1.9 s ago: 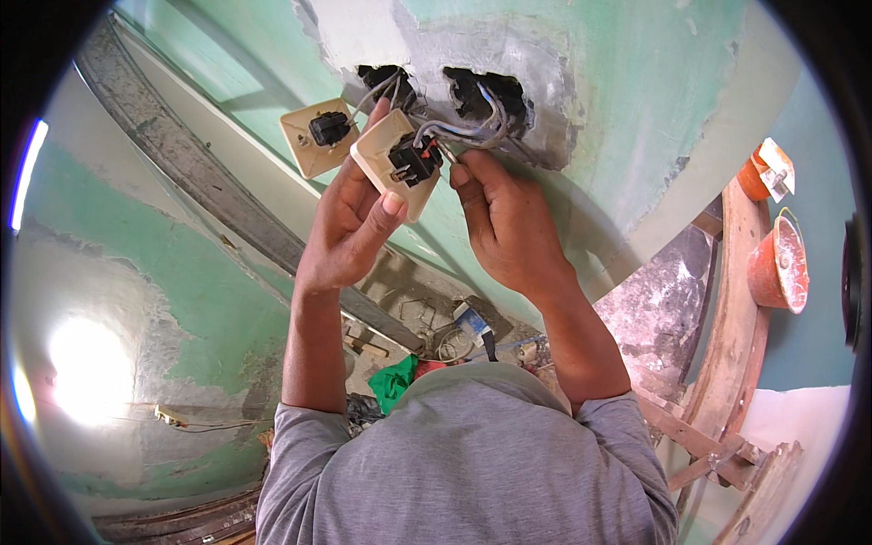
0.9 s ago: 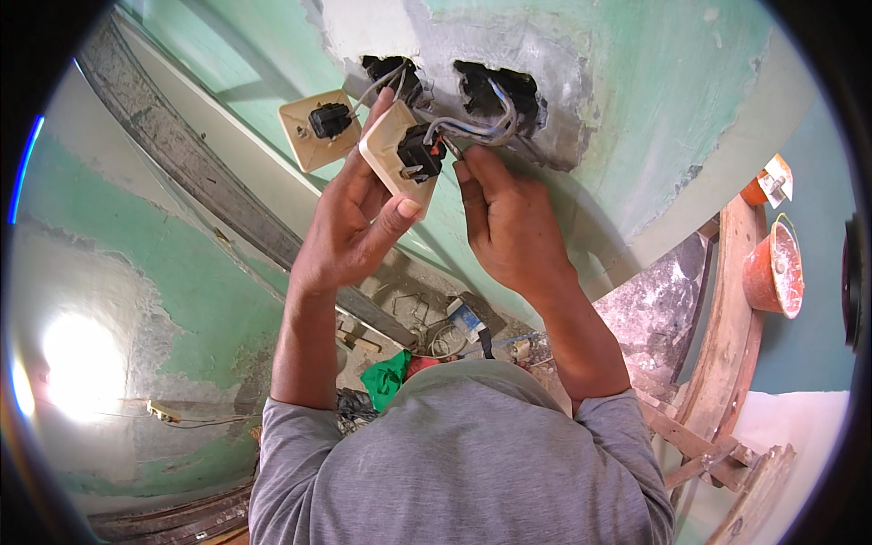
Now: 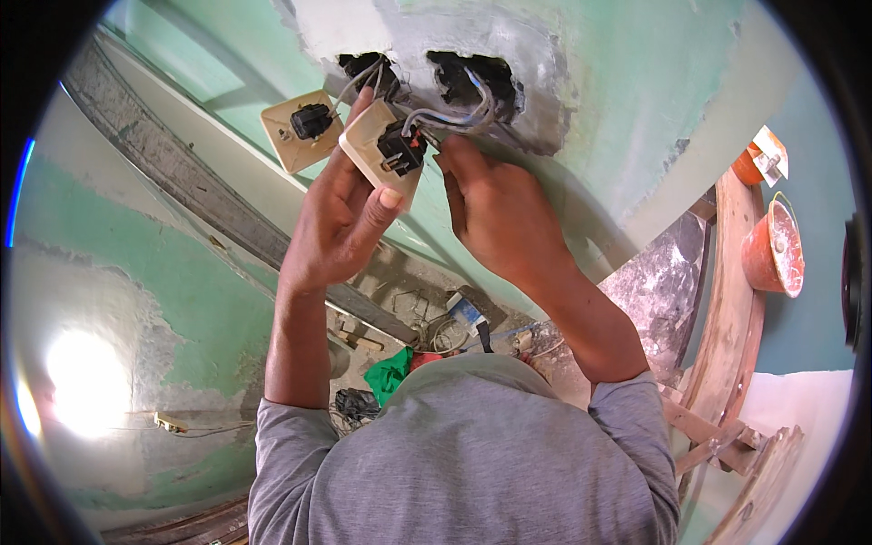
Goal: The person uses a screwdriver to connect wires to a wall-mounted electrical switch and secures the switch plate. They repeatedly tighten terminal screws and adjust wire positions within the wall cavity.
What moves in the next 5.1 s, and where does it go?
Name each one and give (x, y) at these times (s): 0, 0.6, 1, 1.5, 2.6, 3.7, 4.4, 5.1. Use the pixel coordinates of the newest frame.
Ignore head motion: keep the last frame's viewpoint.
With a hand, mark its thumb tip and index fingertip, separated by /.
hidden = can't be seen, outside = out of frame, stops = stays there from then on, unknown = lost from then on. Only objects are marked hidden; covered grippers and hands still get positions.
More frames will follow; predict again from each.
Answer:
white double switch plate: (383, 153) (387, 154) (385, 155) (379, 149) (377, 144) (401, 144) (412, 149) (404, 153)
screwdriver with black and yellow handle: (433, 140) (432, 138) (436, 139) (466, 211) (487, 220) (523, 222) (548, 225) (529, 229)
short gray wire piece: hidden hidden hidden hidden (469, 121) (518, 114) (519, 118) (514, 126)
long gray wire with bare tip: hidden hidden hidden hidden hidden hidden (341, 195) (363, 149)
left hand: (404, 189)/(368, 103) (409, 187)/(375, 99) (401, 174)/(371, 97) (380, 156)/(370, 99) (398, 148)/(376, 91) (436, 171)/(361, 89) (465, 192)/(351, 103) (411, 178)/(356, 111)
right hand: (449, 176)/(449, 158) (455, 171)/(454, 151) (453, 174)/(462, 165) (440, 134)/(431, 121) (486, 121)/(461, 135) (518, 131)/(507, 160) (531, 123)/(522, 158) (507, 138)/(495, 153)

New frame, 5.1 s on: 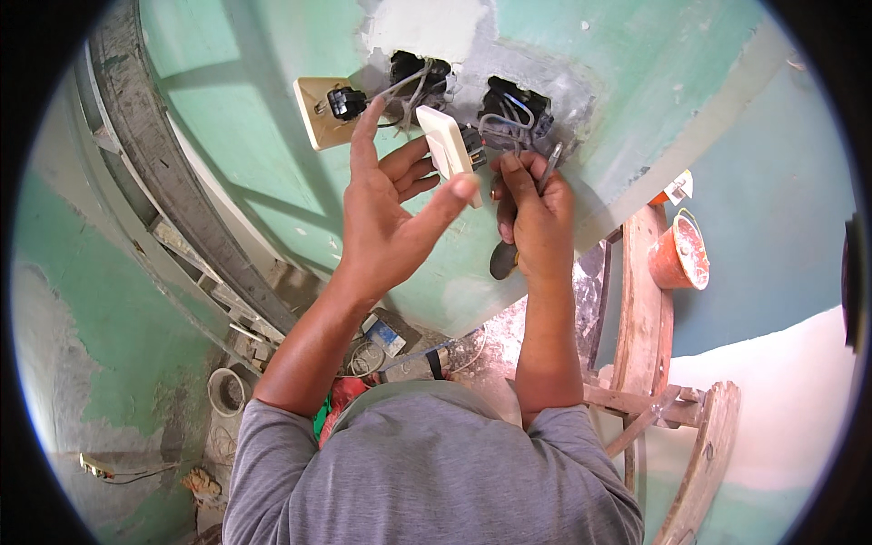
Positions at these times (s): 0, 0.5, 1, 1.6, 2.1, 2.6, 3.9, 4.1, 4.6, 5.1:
screwdriver with black and yellow handle: (519, 229) (522, 219) (521, 222) (520, 225) (520, 229) (527, 244) (572, 274) (578, 279) (576, 298) (609, 409)
short gray wire piece: (516, 147) (529, 142) (523, 145) (517, 146) (515, 152) (523, 163) (559, 193) (563, 198) (574, 193) (571, 336)
long gray wire with bare tip: (384, 143) (403, 118) (402, 123) (400, 123) (398, 118) (398, 114) (363, 171) stops
left hand: (460, 172)/(389, 106) (409, 125)/(407, 115) (410, 135)/(411, 134) (407, 147)/(397, 151) (403, 121)/(402, 128) (404, 113)/(401, 114) (541, 157)/(551, 180) (551, 163)/(559, 187) (585, 191)/(586, 216) (604, 345)/(612, 358)
right hand: (510, 155)/(495, 167) (528, 148)/(512, 177) (526, 151)/(515, 184) (518, 152)/(506, 182) (520, 162)/(508, 195) (537, 182)/(529, 212) (582, 222)/(574, 255) (586, 223)/(580, 255) (593, 240)/(584, 262) (612, 396)/(604, 402)

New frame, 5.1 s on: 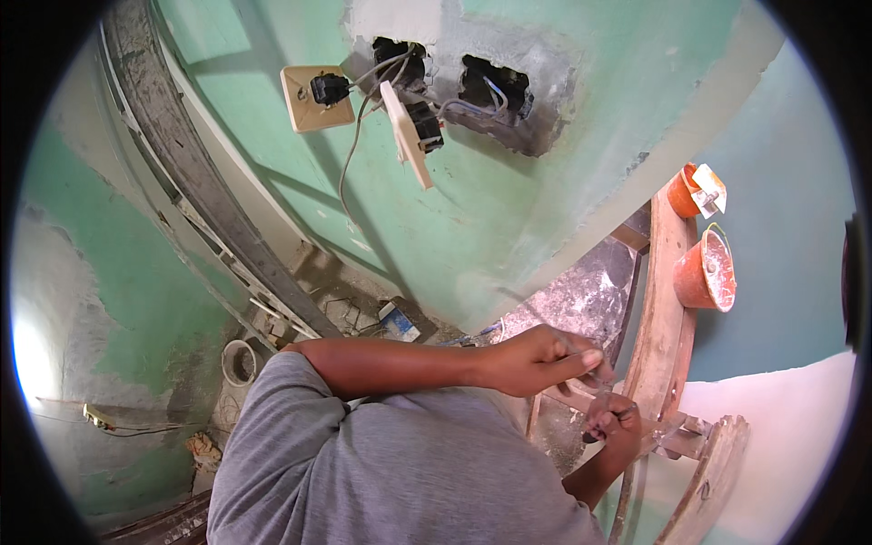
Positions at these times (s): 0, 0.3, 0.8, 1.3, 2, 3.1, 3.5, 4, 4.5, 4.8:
screwdriver with black and yellow handle: (599, 429) (568, 414) hidden hidden (441, 334) (405, 178) stops
short gray wire piece: (565, 343) (495, 318) (386, 293) (346, 282) (321, 248) (347, 196) (350, 195) (350, 195) (356, 202) (359, 202)
long gray wire with bare tip: (350, 150) (350, 150) (350, 150) (350, 150) (350, 150) (367, 155) (369, 155) (370, 153) (377, 150) (379, 148)
left hand: (595, 357)/(606, 374) (509, 314)/(529, 333) (377, 276)/(400, 297) (332, 270)/(355, 290) (322, 237)/(346, 247) (360, 174)/(376, 196) (363, 172)/(379, 190) (363, 173)/(380, 193) (369, 178)/(381, 196) (372, 181)/(383, 196)
right hand: (605, 416)/(596, 421) (549, 391)/(539, 381) (451, 367)/(447, 347) (424, 347)/(431, 346) (427, 325)/(434, 327) (376, 148)/(380, 157) (378, 154)/(379, 160) (375, 155)/(376, 160) (375, 160)/(380, 161) (376, 163)/(385, 161)

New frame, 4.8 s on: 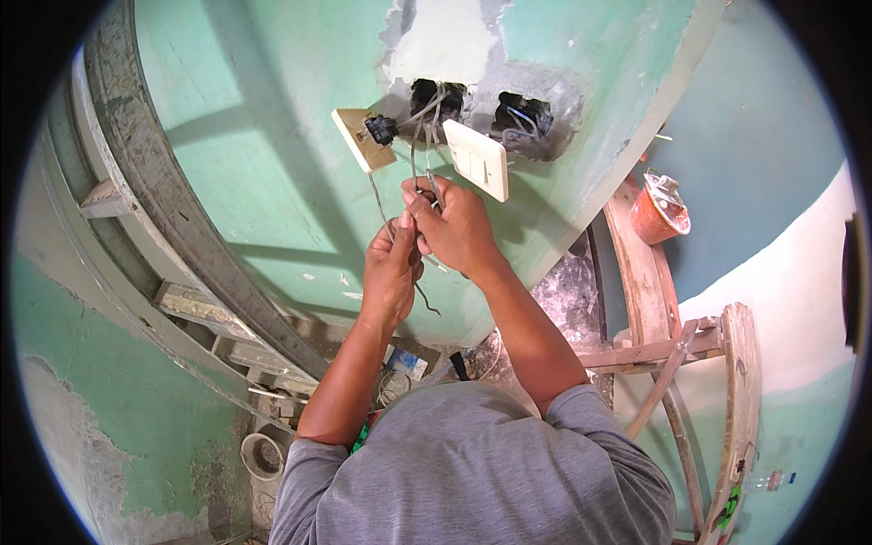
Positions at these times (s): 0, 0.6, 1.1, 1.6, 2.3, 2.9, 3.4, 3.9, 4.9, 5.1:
screwdriver with black and yellow handle: (439, 202) (438, 207) (439, 219) (443, 227) (468, 251) (431, 314) (421, 322) (443, 342) (486, 288) (491, 284)
short gray wire piece: (394, 240) (396, 246) (397, 266) (398, 269) (398, 267) (355, 283) (359, 276) (380, 292) (469, 280) (469, 278)
long gray wire with bare tip: (414, 183) (412, 182) (411, 183) (409, 183) (411, 199) (393, 200) stops
left hand: (402, 217)/(415, 228) (407, 230)/(415, 242) (424, 252)/(424, 256) (429, 256)/(427, 258) (424, 253)/(425, 263) (344, 280)/(387, 271) (352, 282)/(399, 262) (370, 283)/(406, 283) (386, 206)/(325, 168) (391, 183)/(309, 131)
right hand: (409, 198)/(408, 196) (409, 205)/(411, 198) (408, 222)/(409, 214) (414, 231)/(415, 225) (436, 280)/(432, 245) (416, 323)/(415, 314) (403, 341)/(408, 333) (418, 344)/(425, 337) (466, 284)/(459, 281) (472, 285)/(462, 277)

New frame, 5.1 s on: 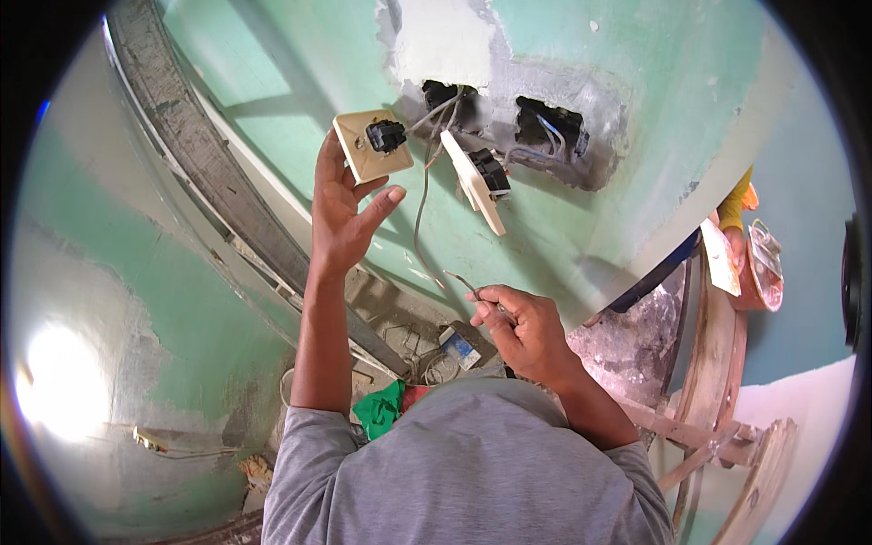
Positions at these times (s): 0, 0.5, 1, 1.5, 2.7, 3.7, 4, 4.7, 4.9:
beige socket plate with black back: (373, 144) (372, 140) (387, 155) (389, 154) (388, 150) stops
screwdriver with black and yellow handle: (505, 315) (518, 324) (517, 323) (526, 313) (499, 107) (576, 197) (512, 132) (457, 111) (456, 111)
short gray wire piece: (484, 301) (487, 318) (475, 313) (486, 282) (454, 113) (502, 152) (456, 133) (425, 122) (428, 121)
left hand: (405, 189)/(343, 125) (388, 167)/(334, 110) (382, 171)/(357, 120) (390, 168)/(371, 120) (406, 173)/(367, 116) (389, 223)/(361, 196) (406, 194)/(347, 136) (393, 168)/(347, 122) (393, 171)/(351, 124)
right hand: (482, 309)/(477, 298) (494, 324)/(489, 319) (486, 322)/(481, 315) (484, 299)/(491, 284) (495, 108)/(495, 96) (536, 185)/(517, 148) (498, 139)/(489, 120) (477, 113)/(479, 111) (474, 110)/(478, 108)

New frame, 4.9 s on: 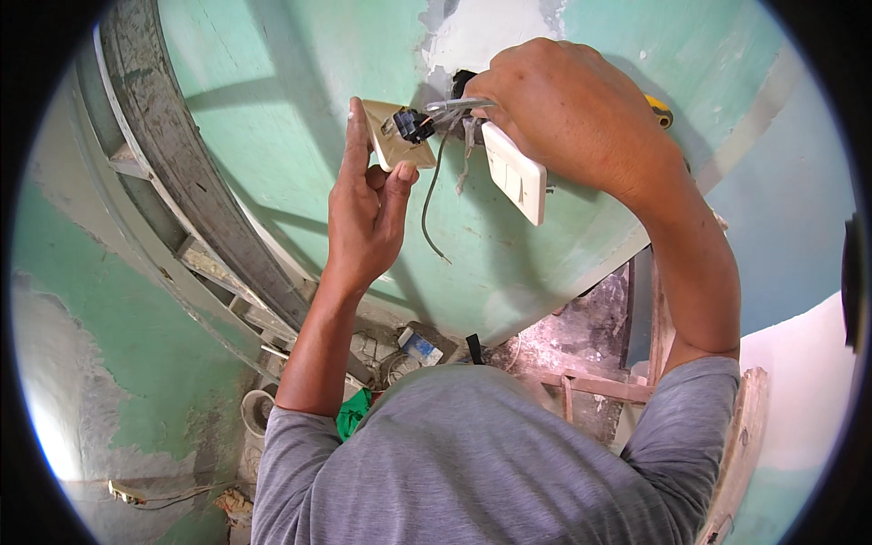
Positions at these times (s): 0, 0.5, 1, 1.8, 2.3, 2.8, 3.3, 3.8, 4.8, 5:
screwdriver with black and yellow handle: (488, 104) (484, 106) (473, 102) (488, 64) (571, 67) (509, 83) (667, 244) (539, 300) (504, 366) (527, 377)
short gray wire piece: (456, 110) (456, 114) (453, 113) (455, 82) (504, 73) (474, 89) (604, 194) (509, 284) (478, 340) (503, 344)
left hand: (408, 161)/(353, 110) (405, 166)/(350, 110) (409, 166)/(347, 108) (415, 160)/(361, 98) (417, 161)/(361, 98) (414, 162)/(356, 103) (408, 183)/(353, 130) (436, 199)/(448, 193) (448, 203)/(456, 214) (446, 203)/(451, 214)
right hand: (509, 105)/(509, 103) (490, 111)/(493, 102) (497, 100)/(507, 101) (492, 75)/(492, 65) (537, 81)/(533, 64) (514, 95)/(511, 75) (602, 202)/(597, 189) (502, 289)/(508, 291) (476, 352)/(486, 346) (497, 359)/(507, 350)

